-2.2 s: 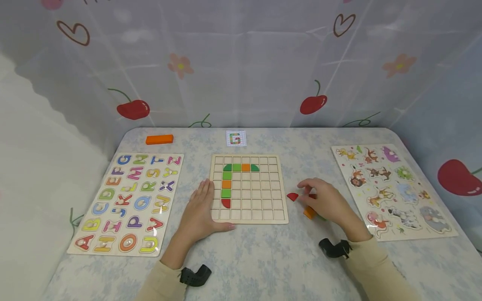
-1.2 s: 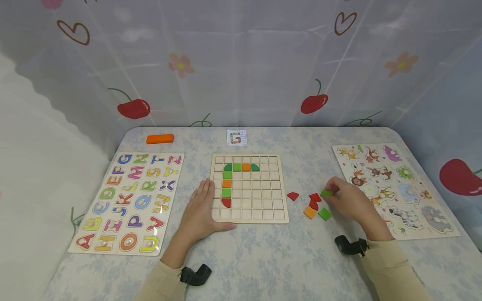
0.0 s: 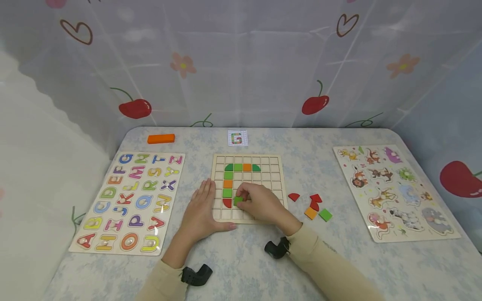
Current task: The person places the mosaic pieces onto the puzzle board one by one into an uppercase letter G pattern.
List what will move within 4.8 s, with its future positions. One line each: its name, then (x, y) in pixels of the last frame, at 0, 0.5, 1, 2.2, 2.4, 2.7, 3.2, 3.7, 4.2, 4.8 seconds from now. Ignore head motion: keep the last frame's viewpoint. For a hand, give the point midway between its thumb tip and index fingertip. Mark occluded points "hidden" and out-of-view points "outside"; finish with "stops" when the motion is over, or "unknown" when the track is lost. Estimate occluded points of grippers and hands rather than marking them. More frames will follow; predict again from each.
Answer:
orange square mosaic piece: (311, 213) (311, 213) hidden (308, 212) (300, 206) (277, 204) (250, 203) stops
right hand: (240, 202) (238, 206) (263, 205) (310, 214) (303, 208) (278, 205) (251, 205) (248, 205) (249, 207) (297, 202)

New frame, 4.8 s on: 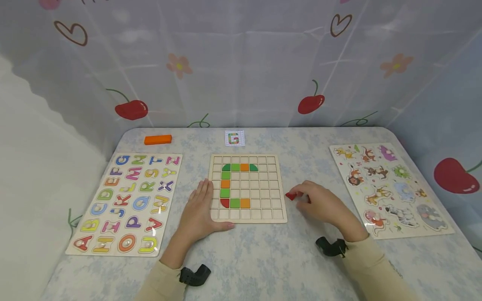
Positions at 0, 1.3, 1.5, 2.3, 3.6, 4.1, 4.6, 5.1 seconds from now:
red quarter-circle mosaic piece: hidden (300, 201) (285, 198) (256, 201) stops
green square mosaic piece: (321, 213) (321, 213) (321, 213) (321, 213) hidden (319, 212) (310, 206) (274, 195)
right hand: (294, 201) (300, 203) (285, 201) (256, 204) (311, 208) (319, 215) (310, 207) (275, 196)

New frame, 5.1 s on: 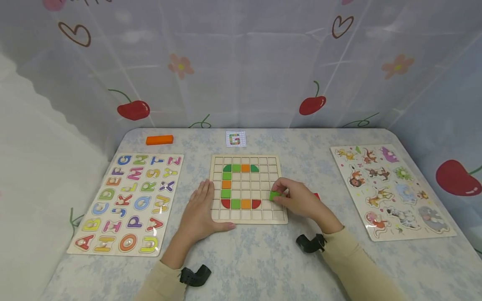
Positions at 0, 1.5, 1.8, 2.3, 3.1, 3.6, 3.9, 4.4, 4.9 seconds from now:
green square mosaic piece: (275, 196) (256, 194) stops
red quarter-circle mosaic piece: (292, 196) (292, 196) (292, 196) (292, 196) (263, 185) (255, 184) stops
right hand: (275, 197) (272, 186) (288, 187) (293, 198) (264, 186) (255, 185) (255, 186) (269, 185) (307, 193)

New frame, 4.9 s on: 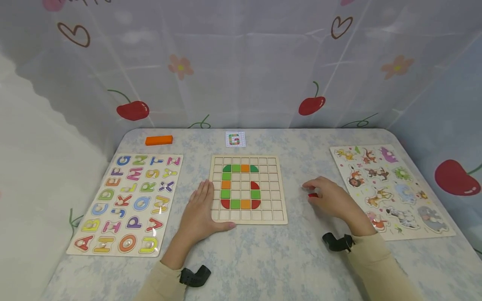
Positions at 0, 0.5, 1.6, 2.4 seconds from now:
red quarter-circle mosaic piece: (313, 196) (316, 196) (302, 195) (255, 184)
right hand: (307, 193) (312, 197) (305, 196) (258, 184)

